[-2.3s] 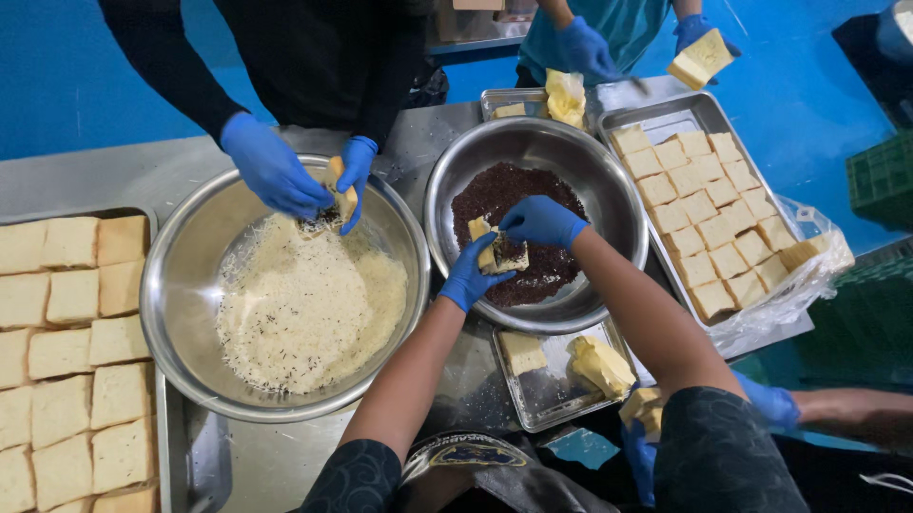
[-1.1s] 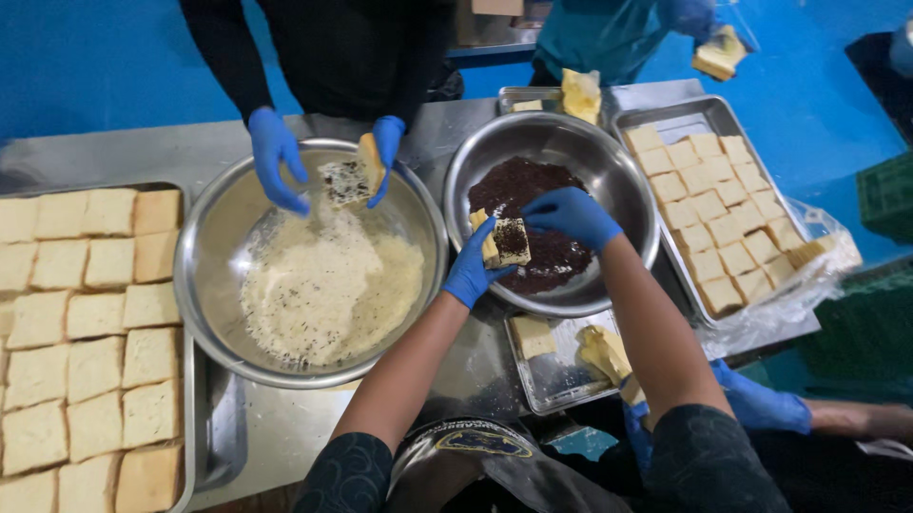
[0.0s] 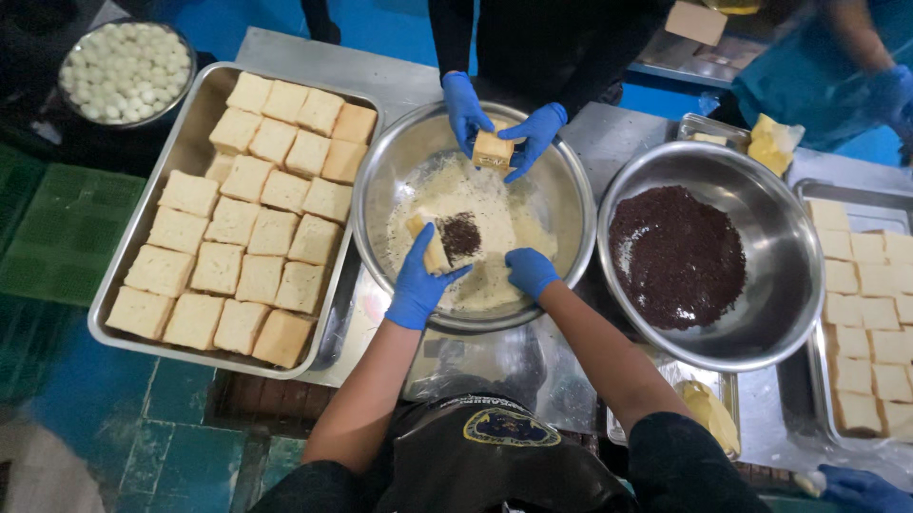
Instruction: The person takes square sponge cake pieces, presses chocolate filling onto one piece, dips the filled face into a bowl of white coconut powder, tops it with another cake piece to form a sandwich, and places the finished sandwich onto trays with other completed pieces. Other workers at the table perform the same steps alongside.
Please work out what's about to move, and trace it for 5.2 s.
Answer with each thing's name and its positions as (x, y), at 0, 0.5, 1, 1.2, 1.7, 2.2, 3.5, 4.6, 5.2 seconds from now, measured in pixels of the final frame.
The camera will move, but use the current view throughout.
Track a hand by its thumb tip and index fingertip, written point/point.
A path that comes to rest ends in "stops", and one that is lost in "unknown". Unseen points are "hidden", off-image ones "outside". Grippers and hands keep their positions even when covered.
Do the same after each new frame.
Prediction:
square sponge cake sandwich: (447, 241) (488, 240) (494, 240) (490, 239) (490, 239) (481, 266) (243, 308) (300, 295) (290, 329)
left hand: (426, 233)/(442, 223) (470, 222)/(486, 223) (477, 218)/(491, 219) (477, 218)/(489, 218) (464, 223)/(487, 217) (472, 259)/(478, 240) (227, 308)/(224, 295) (328, 302)/(307, 272) (558, 390)/(566, 368)
right hand: (500, 270)/(499, 260) (523, 227)/(515, 219) (514, 225)/(503, 217) (507, 238)/(500, 230) (527, 221)/(521, 211) (510, 257)/(498, 250) (360, 243)/(360, 229) (608, 339)/(607, 325) (596, 422)/(650, 408)

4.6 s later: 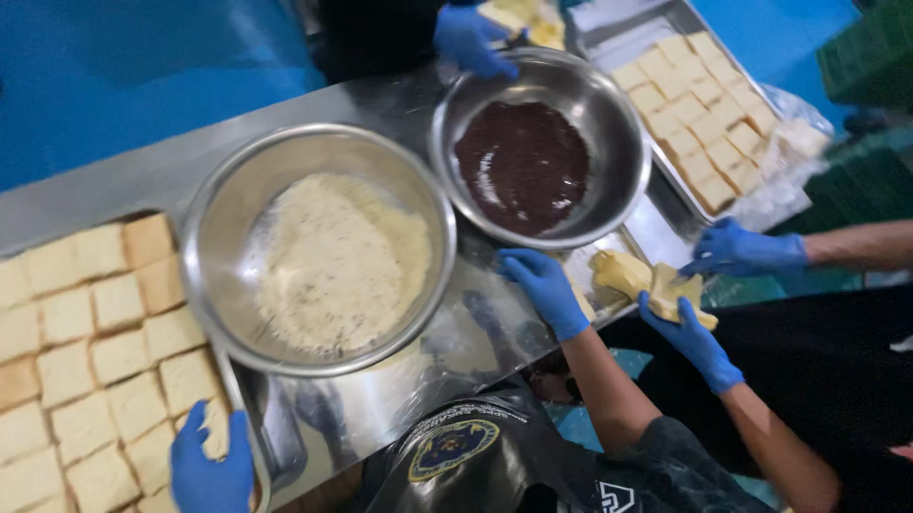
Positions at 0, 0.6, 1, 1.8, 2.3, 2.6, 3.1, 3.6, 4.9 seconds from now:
square sponge cake sandwich: (211, 430) (219, 478) stops
square sponge cake sandwich: (579, 304) (565, 310) (569, 314) (480, 244) (462, 226) (489, 197) (512, 184) (512, 182) (458, 205)
left hand: (243, 416)/(202, 405) (497, 335)/(493, 312) (556, 323)/(547, 308) (459, 237)/(468, 221) (441, 222)/(447, 207) (473, 189)/(477, 183) (501, 165)/(502, 167) (502, 161)/(507, 168) (431, 195)/(446, 186)
right hand: (509, 265)/(503, 253) (551, 330)/(581, 290) (554, 337)/(593, 296) (535, 210)/(529, 194) (504, 234)/(486, 217) (534, 241)/(524, 237) (540, 169)/(532, 169) (531, 166)/(525, 164) (522, 161)/(519, 140)

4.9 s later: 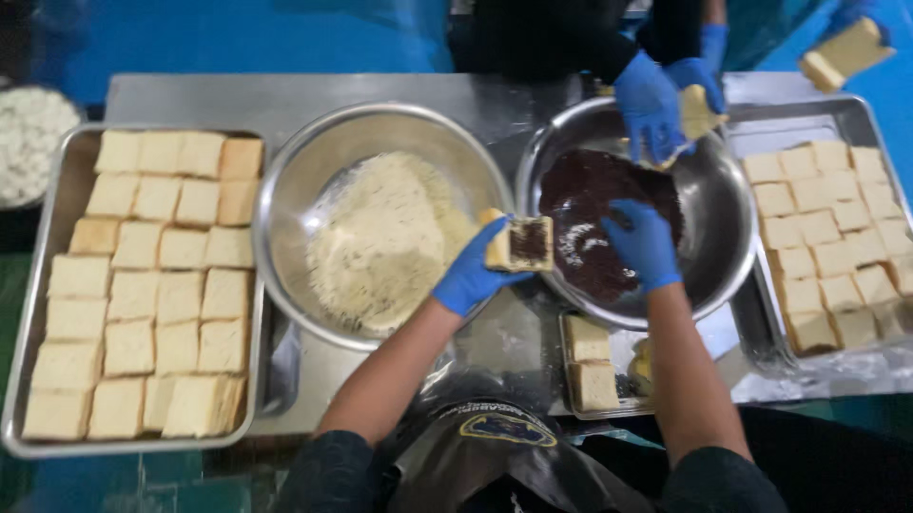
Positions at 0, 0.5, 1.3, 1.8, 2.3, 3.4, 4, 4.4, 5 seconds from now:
square sponge cake sandwich: (519, 242) (330, 266) (358, 269) (391, 263) (388, 263) (342, 261) (88, 418) (129, 403) (143, 416)
left hand: (497, 222)/(517, 218) (372, 279)/(343, 232) (357, 249)/(376, 240) (386, 236)/(401, 229) (381, 240)/(394, 229) (366, 250)/(347, 228) (131, 392)/(121, 380) (173, 393)/(156, 387) (345, 339)/(339, 311)
right hand: (604, 223)/(610, 200) (435, 293)/(427, 255) (436, 252)/(438, 243) (416, 238)/(406, 225) (405, 242)/(395, 236) (385, 237)/(388, 227) (300, 280)/(298, 257) (374, 286)/(369, 263) (593, 389)/(624, 389)

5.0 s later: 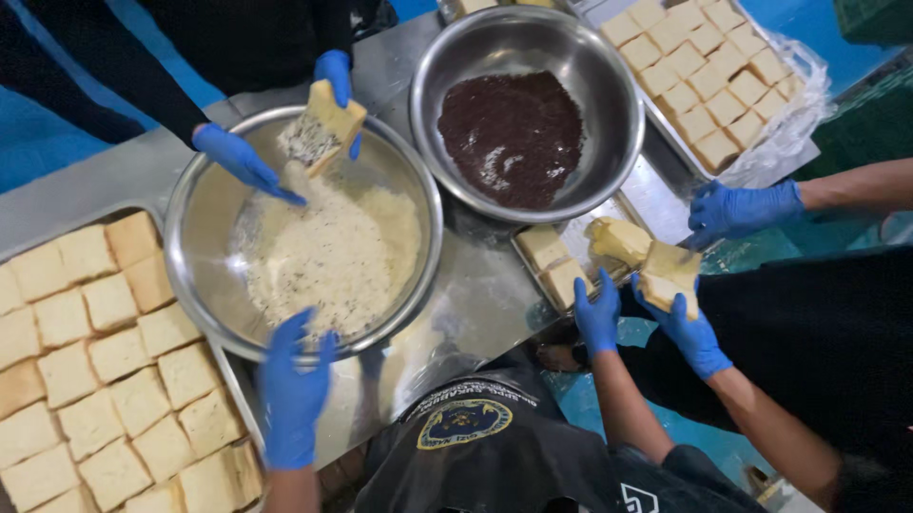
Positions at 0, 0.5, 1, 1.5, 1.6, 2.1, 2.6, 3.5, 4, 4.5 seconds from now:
square sponge cake sandwich: (566, 284) (560, 287) (495, 234) (457, 206) (459, 202) (484, 157) (493, 153) (492, 154) (455, 168) (290, 267)
left hand: (329, 340)/(310, 317) (542, 290)/(531, 283) (460, 226)/(481, 216) (415, 205)/(440, 189) (422, 200)/(440, 185) (465, 145)/(467, 141) (473, 130)/(492, 139) (474, 131)/(487, 138) (421, 157)/(441, 148) (253, 280)/(260, 252)
right hand: (573, 278)/(598, 265) (549, 288)/(569, 272) (534, 238)/(522, 219) (498, 192)/(505, 172) (498, 209)/(499, 191) (531, 138)/(523, 139) (522, 140)/(515, 136) (506, 139)/(498, 135) (520, 134)/(517, 115) (409, 263)/(397, 245)

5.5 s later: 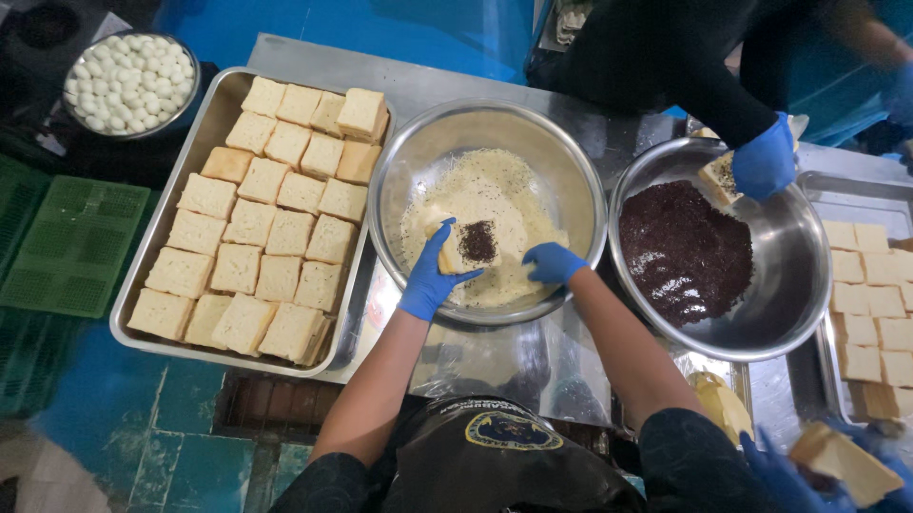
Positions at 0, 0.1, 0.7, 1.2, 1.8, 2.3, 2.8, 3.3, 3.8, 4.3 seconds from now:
square sponge cake sandwich: (468, 245) (467, 244) (483, 246) (487, 252) (487, 255) (488, 254) (485, 253) (484, 252) (486, 245) (274, 259)
left hand: (443, 232)/(451, 218) (445, 230)/(453, 218) (466, 227)/(471, 221) (469, 226)/(477, 222) (469, 226)/(488, 226) (470, 224)/(488, 224) (466, 226)/(485, 227) (464, 225)/(485, 226) (505, 229)/(465, 213) (318, 250)/(313, 226)
right hand: (526, 274)/(519, 263) (528, 262)/(525, 251) (533, 238)/(525, 229) (508, 240)/(499, 230) (502, 228)/(499, 220) (508, 232)/(495, 216) (513, 233)/(492, 218) (514, 233)/(506, 211) (515, 238)/(507, 229) (396, 236)/(384, 215)

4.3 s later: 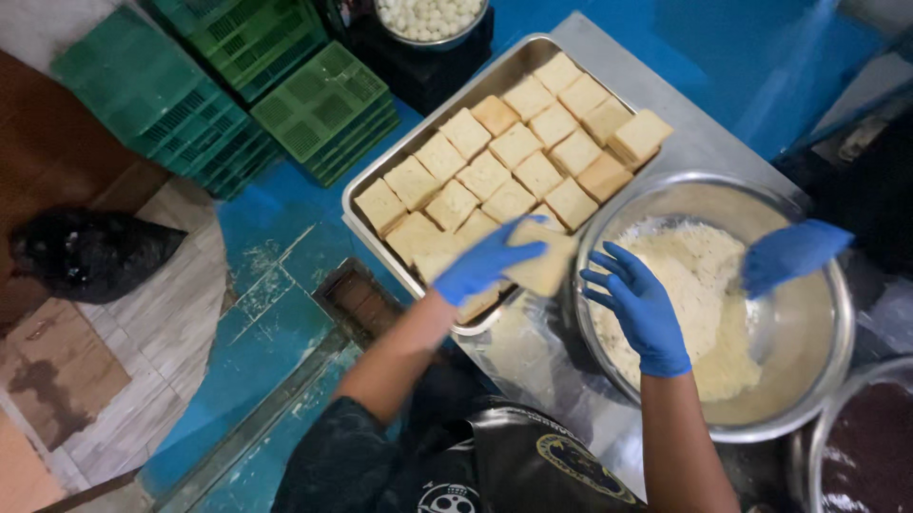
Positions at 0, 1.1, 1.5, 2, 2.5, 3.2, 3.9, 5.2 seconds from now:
square sponge cake sandwich: (541, 256) (401, 231) hidden hidden hidden hidden (487, 278) hidden
square sponge cake sandwich: hidden hidden outside outside outside (763, 490) (704, 465) (888, 510)
left hand: (540, 249)/(544, 223) (399, 227)/(389, 193) (604, 330)/(618, 304) outside outside (755, 446)/(775, 452) (693, 428)/(709, 424) outside/(905, 487)
right hand: (613, 281)/(609, 251) (698, 415)/(696, 402) outside outside outside (891, 502)/(907, 491) (810, 417)/(816, 406) outside

